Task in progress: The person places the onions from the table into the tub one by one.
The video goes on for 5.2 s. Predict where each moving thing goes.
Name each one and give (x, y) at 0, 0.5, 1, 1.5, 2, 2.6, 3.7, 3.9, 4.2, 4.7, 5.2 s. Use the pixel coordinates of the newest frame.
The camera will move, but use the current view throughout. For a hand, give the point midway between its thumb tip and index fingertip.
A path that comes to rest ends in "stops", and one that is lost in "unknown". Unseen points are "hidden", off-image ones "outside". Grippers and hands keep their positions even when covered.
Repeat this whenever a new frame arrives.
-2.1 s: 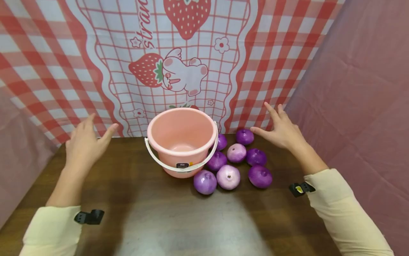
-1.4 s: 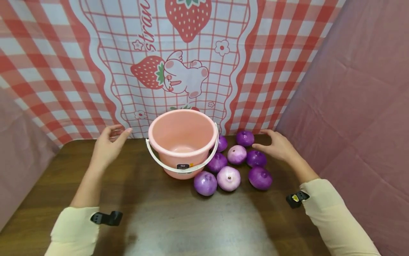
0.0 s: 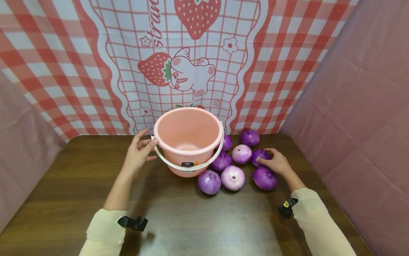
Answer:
purple onion: (261, 158) (262, 157) (269, 152) (270, 145) (268, 135) (261, 127) (241, 119) (237, 119) (231, 118) (219, 117) (210, 118)
right hand: (264, 154) (267, 153) (274, 148) (277, 140) (275, 131) (268, 123) (248, 115) (244, 114) (238, 114) (227, 112) (218, 114)

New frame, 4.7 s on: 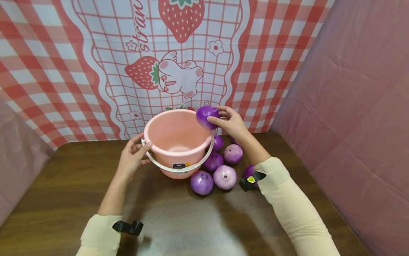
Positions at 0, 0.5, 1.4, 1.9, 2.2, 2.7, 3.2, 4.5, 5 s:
purple onion: (207, 117) (199, 119) (178, 123) (172, 124) (171, 125) (169, 127) (170, 150) stops
right hand: (215, 113) (207, 114) (186, 118) (178, 120) (177, 121) (175, 121) (179, 121) (244, 117) (249, 129)

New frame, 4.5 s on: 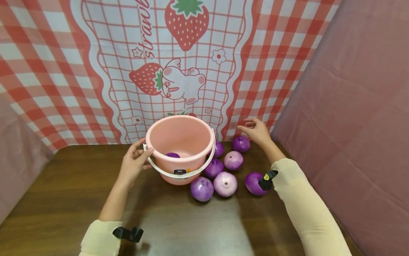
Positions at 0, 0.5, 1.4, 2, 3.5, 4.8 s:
purple onion: (241, 144) (241, 144) (241, 144) (241, 144) (240, 144) (251, 142)
right hand: (245, 123) (250, 136) (248, 143) (246, 142) (245, 143) (257, 139)

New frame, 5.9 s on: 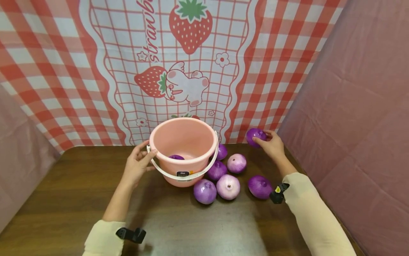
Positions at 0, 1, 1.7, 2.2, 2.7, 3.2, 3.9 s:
purple onion: (256, 137) (252, 128) (244, 126) (237, 123) (228, 123) (217, 125) (205, 127)
right hand: (262, 134) (258, 125) (251, 121) (244, 120) (234, 120) (224, 121) (211, 123)

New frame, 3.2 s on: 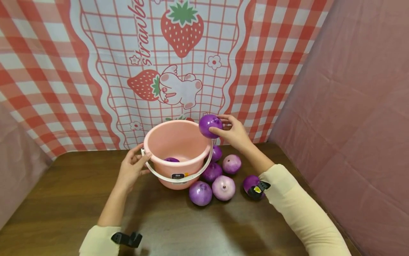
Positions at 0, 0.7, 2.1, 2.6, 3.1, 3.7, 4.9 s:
purple onion: (210, 126) (198, 129) (183, 133) (191, 158) hidden hidden hidden
right hand: (217, 122) (204, 125) (189, 130) (191, 131) (205, 127) (228, 137) (248, 173)

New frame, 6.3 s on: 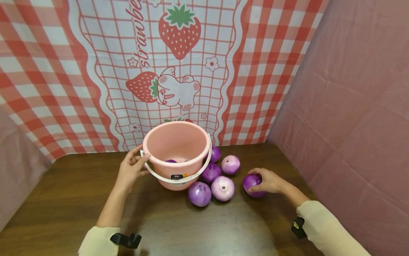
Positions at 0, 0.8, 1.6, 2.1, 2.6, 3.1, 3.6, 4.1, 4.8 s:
purple onion: (254, 185) (251, 170) (243, 158) (238, 148) (226, 143) (216, 138) (205, 133) (196, 131) (187, 137)
right hand: (252, 181) (250, 164) (244, 152) (237, 143) (226, 137) (216, 132) (206, 126) (196, 125) (187, 131)

